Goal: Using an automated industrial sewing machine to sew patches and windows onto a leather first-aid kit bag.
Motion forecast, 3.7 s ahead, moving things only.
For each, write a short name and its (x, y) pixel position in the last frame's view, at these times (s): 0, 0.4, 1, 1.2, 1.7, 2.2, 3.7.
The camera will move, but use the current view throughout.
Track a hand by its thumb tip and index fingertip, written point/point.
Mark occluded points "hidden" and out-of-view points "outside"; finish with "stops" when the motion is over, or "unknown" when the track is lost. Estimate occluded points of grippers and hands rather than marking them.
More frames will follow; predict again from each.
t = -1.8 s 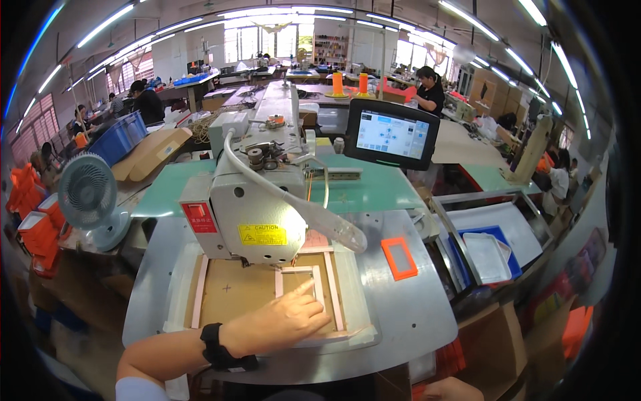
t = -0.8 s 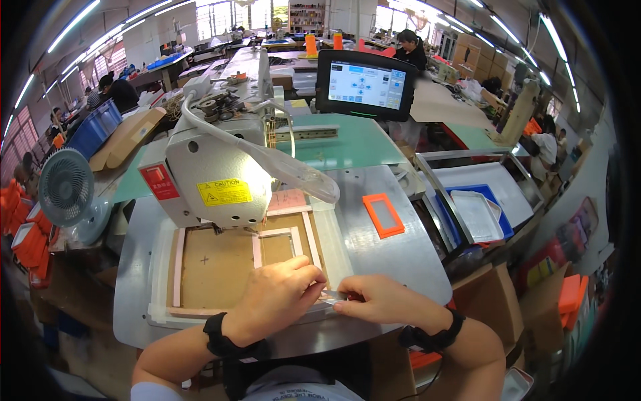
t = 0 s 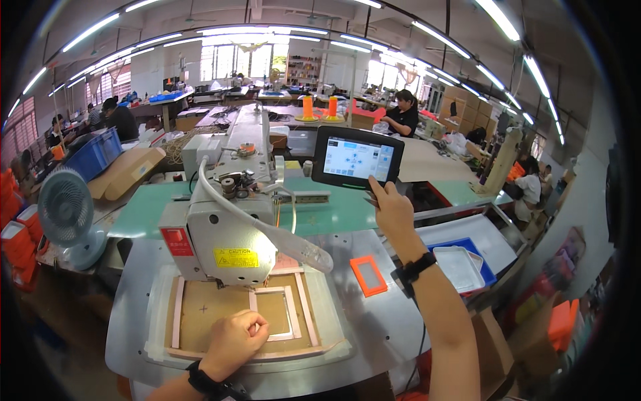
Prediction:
red-handled thread snips: (372, 199) (371, 195) (342, 233) (293, 281) (285, 283) (284, 283) (280, 279)
left hand: (265, 328)/(263, 328) (265, 327)/(262, 328) (253, 305)/(250, 308) (250, 299)/(247, 300) (250, 290)/(253, 296) (247, 288)/(249, 293) (258, 302)/(257, 304)
right hand: (375, 200)/(371, 180) (376, 192)/(372, 173) (325, 242)/(319, 241) (271, 280)/(272, 280) (261, 280)/(262, 281) (260, 279)/(261, 282) (264, 291)/(265, 292)

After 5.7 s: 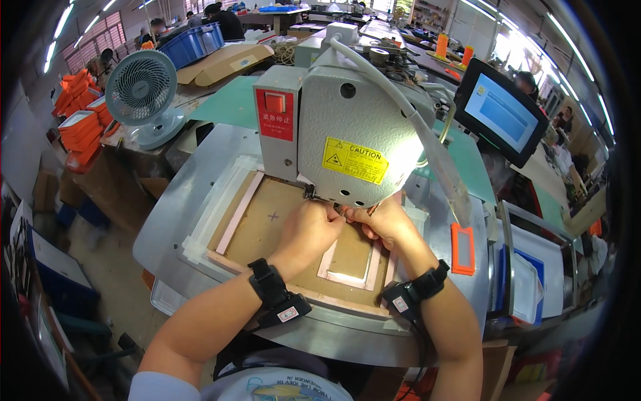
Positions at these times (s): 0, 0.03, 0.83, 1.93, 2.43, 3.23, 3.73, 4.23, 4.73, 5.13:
red-handled thread snips: (375, 211) (375, 210) (382, 226) (513, 178) (483, 150) (480, 156) (479, 159) (503, 170) (489, 176) (370, 226)
left hand: (340, 220)/(334, 223) (341, 221)/(335, 223) (336, 258)/(347, 229) (333, 280)/(325, 279) (336, 279)/(328, 278) (339, 271)/(329, 271) (336, 270)/(328, 271) (336, 272)/(328, 272) (334, 272)/(328, 274) (326, 271)/(315, 279)
right hand: (344, 213)/(350, 216) (344, 213)/(350, 216) (366, 247)/(366, 251) (512, 180)/(515, 159) (487, 151)/(487, 124) (478, 132)/(473, 105) (484, 165)/(483, 137) (508, 177)/(511, 149) (485, 177)/(487, 157) (363, 235)/(357, 220)

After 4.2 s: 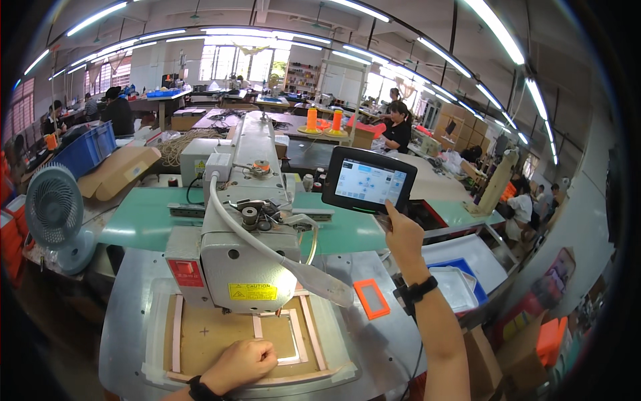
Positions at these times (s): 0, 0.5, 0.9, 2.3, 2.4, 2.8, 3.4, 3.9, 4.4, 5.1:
red-handled thread snips: (385, 224) (372, 236) (286, 312) (293, 187) (275, 173) (292, 196) stops
orange-framed clear window patch: (371, 299) (371, 299) (371, 299) (371, 299) (371, 299) (371, 299) (371, 299) (370, 297) (350, 324) (283, 333)
left hand: (273, 356)/(267, 358) (273, 357)/(268, 360) (266, 360)/(260, 368) (164, 282)/(178, 291) (170, 282)/(183, 286) (152, 280)/(161, 277) (139, 318)/(138, 294) (171, 371)/(167, 349) (277, 365)/(281, 350) (247, 345)/(260, 330)
right hand: (392, 225)/(388, 202) (370, 236)/(367, 219) (282, 319)/(272, 310) (296, 185)/(313, 171) (287, 181)/(294, 170) (351, 180)/(338, 164) (444, 294)/(447, 292) (369, 298)/(377, 290) (361, 307)/(361, 305) (296, 324)/(295, 314)

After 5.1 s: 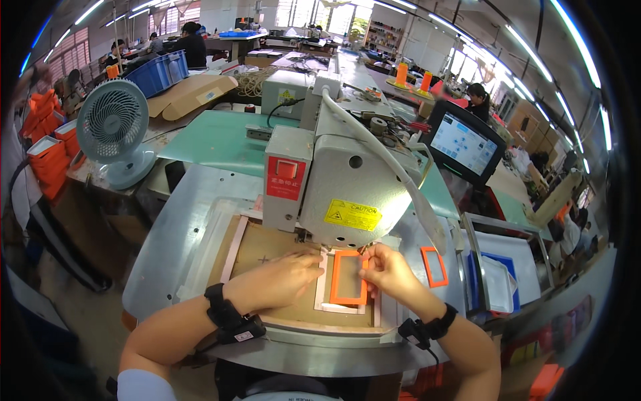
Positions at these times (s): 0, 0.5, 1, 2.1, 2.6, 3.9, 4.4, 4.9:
left hand: (304, 284)/(321, 271) (307, 288)/(325, 271) (325, 299)/(335, 265) (322, 309)/(353, 300) (321, 308)/(343, 302) (309, 307)/(337, 306) (315, 317)/(332, 310) (316, 317)/(341, 307)
right hand: (359, 273)/(361, 262) (352, 281)/(355, 270) (350, 286)/(358, 271) (358, 288)/(353, 272) (359, 296)/(354, 269) (362, 302)/(361, 271) (356, 309)/(358, 276) (352, 302)/(356, 267)

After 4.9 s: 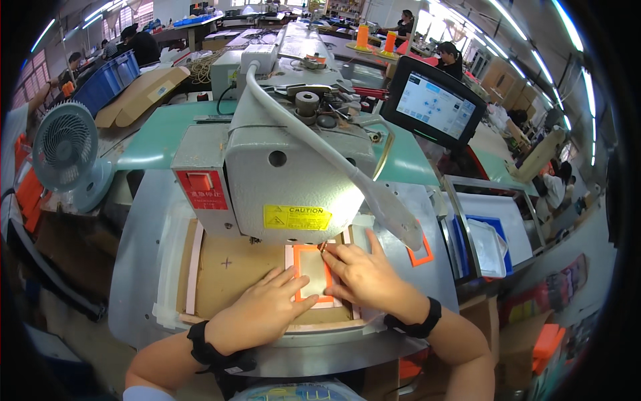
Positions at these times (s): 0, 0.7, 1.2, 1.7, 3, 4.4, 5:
orange first-aid bag panel with silver lining: (486, 248) (485, 247) (519, 252) (449, 314) (242, 353) (263, 283) (268, 282)
left hand: (291, 312)/(315, 299) (219, 335)/(227, 318) (221, 336)/(225, 319) (358, 396)/(360, 324) (188, 364)/(191, 355) (212, 317)/(220, 309) (209, 317)/(222, 310)
right hand: (328, 291)/(326, 252) (483, 275)/(482, 269) (527, 271)/(529, 270) (531, 348)/(535, 319) (392, 343)/(389, 337) (361, 311)/(352, 299) (360, 319)/(351, 309)

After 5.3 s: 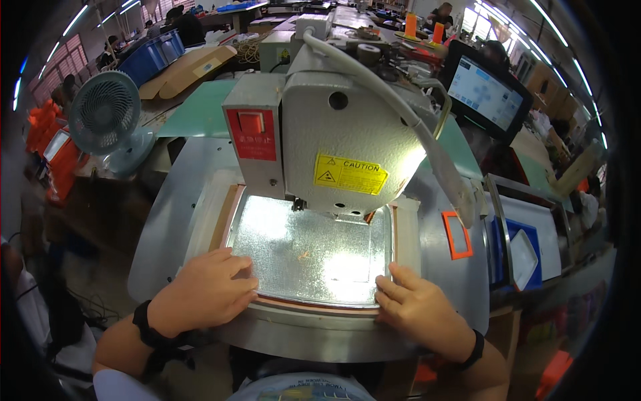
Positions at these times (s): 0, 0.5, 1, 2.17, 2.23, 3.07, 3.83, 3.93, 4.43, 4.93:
orange first-aid bag panel with silver lining: (309, 251) (309, 246) (313, 246) (327, 243) (322, 242) (309, 251) (309, 255) (309, 254) (308, 248) (307, 248)
left hand: (250, 298)/(255, 285) (289, 286)/(316, 225) (304, 286)/(330, 244) (301, 304)/(326, 255) (303, 303)/(328, 256) (317, 308)/(343, 254) (317, 310)/(342, 269) stops
right hand: (386, 316)/(384, 296) (384, 310)/(387, 297) (387, 309)/(389, 300) (376, 285)/(385, 268) (376, 290)/(387, 266) (383, 300)/(392, 230) (383, 308)/(393, 237) (384, 304)/(393, 232) stops

